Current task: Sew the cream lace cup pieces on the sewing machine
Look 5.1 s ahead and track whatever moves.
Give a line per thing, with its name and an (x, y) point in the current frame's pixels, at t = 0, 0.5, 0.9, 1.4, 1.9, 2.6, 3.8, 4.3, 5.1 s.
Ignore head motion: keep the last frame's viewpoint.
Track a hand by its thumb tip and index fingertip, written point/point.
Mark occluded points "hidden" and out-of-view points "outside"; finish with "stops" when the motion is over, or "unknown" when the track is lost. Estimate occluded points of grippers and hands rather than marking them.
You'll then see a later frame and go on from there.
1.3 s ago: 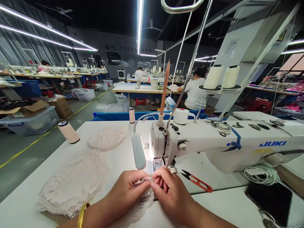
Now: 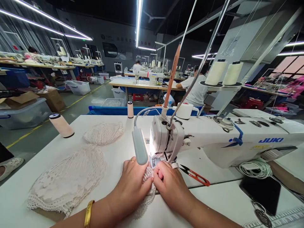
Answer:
cream lace cup piece: (148, 189) (150, 190) (150, 188) (151, 184) (151, 181) (153, 172) (149, 170) (153, 175) (152, 173)
left hand: (148, 174)/(149, 174) (147, 176)/(149, 185) (148, 175)/(150, 183) (148, 173)/(149, 181) (147, 172)/(152, 177) (148, 172)/(147, 181) (150, 169)/(149, 177) (149, 182)/(149, 193) (147, 181)/(149, 189)
right hand: (158, 172)/(160, 179) (159, 174)/(157, 181) (164, 175)/(154, 178) (165, 173)/(155, 171) (164, 171)/(155, 168) (157, 176)/(155, 179) (159, 168)/(161, 180) (162, 180)/(155, 183) (163, 178)/(155, 180)

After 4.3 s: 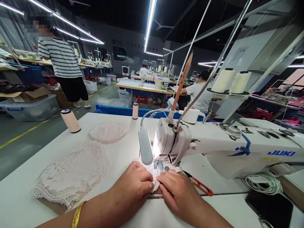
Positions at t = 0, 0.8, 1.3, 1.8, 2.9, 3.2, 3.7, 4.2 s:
cream lace cup piece: (154, 177) (154, 175) (154, 169) (148, 172) (158, 175) (157, 175) (156, 173) (154, 166)
left hand: (150, 184)/(151, 195) (148, 183)/(150, 191) (148, 174)/(150, 182) (145, 167)/(145, 173) (149, 183)/(154, 189) (149, 182)/(155, 185) (147, 184)/(154, 187) (148, 171)/(152, 177)
right hand: (164, 183)/(156, 186) (165, 181)/(156, 183) (164, 175)/(157, 175) (158, 181)/(153, 178) (168, 184)/(158, 187) (167, 182)/(158, 184) (168, 183)/(158, 185) (167, 177)/(156, 175)

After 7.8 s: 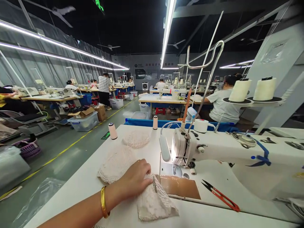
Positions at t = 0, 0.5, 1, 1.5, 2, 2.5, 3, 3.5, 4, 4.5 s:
cream lace cup piece: (154, 200) (163, 198) (172, 196) (176, 200) (177, 200) (177, 200) (174, 206) (178, 201) (178, 198) (178, 196)

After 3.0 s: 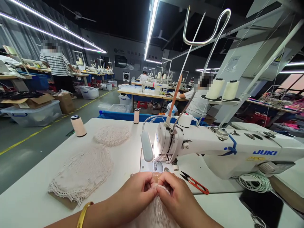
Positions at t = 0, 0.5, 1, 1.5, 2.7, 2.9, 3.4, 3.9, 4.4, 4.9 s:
cream lace cup piece: (155, 212) (158, 202) (158, 199) (159, 197) (160, 175) (160, 171) stops
left hand: (159, 188)/(149, 193) (154, 177)/(154, 187) (153, 176)/(156, 182) (152, 175)/(153, 182) (151, 174)/(153, 177) (151, 174)/(155, 175) (155, 170)/(155, 177) (157, 171)/(157, 179) (155, 171)/(152, 178) unknown
right hand: (160, 187)/(161, 192) (162, 175)/(161, 178) (165, 176)/(158, 180) (165, 175)/(158, 176) (166, 174)/(161, 175) (166, 169)/(160, 168) (163, 170)/(158, 170) (164, 170)/(159, 168) stops

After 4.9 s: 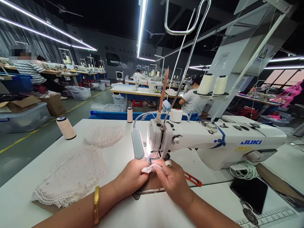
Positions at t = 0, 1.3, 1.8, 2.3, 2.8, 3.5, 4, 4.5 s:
cream lace cup piece: (151, 169) (150, 172) (151, 178) (155, 178) (154, 178) (152, 179) (154, 184) (155, 185)
right hand: (157, 165)/(152, 164) (158, 171)/(154, 172) (163, 184)/(155, 186) (160, 165)/(160, 171) (158, 167)/(160, 172) (156, 169)/(157, 172) (168, 179)/(161, 186) (168, 184)/(161, 185)

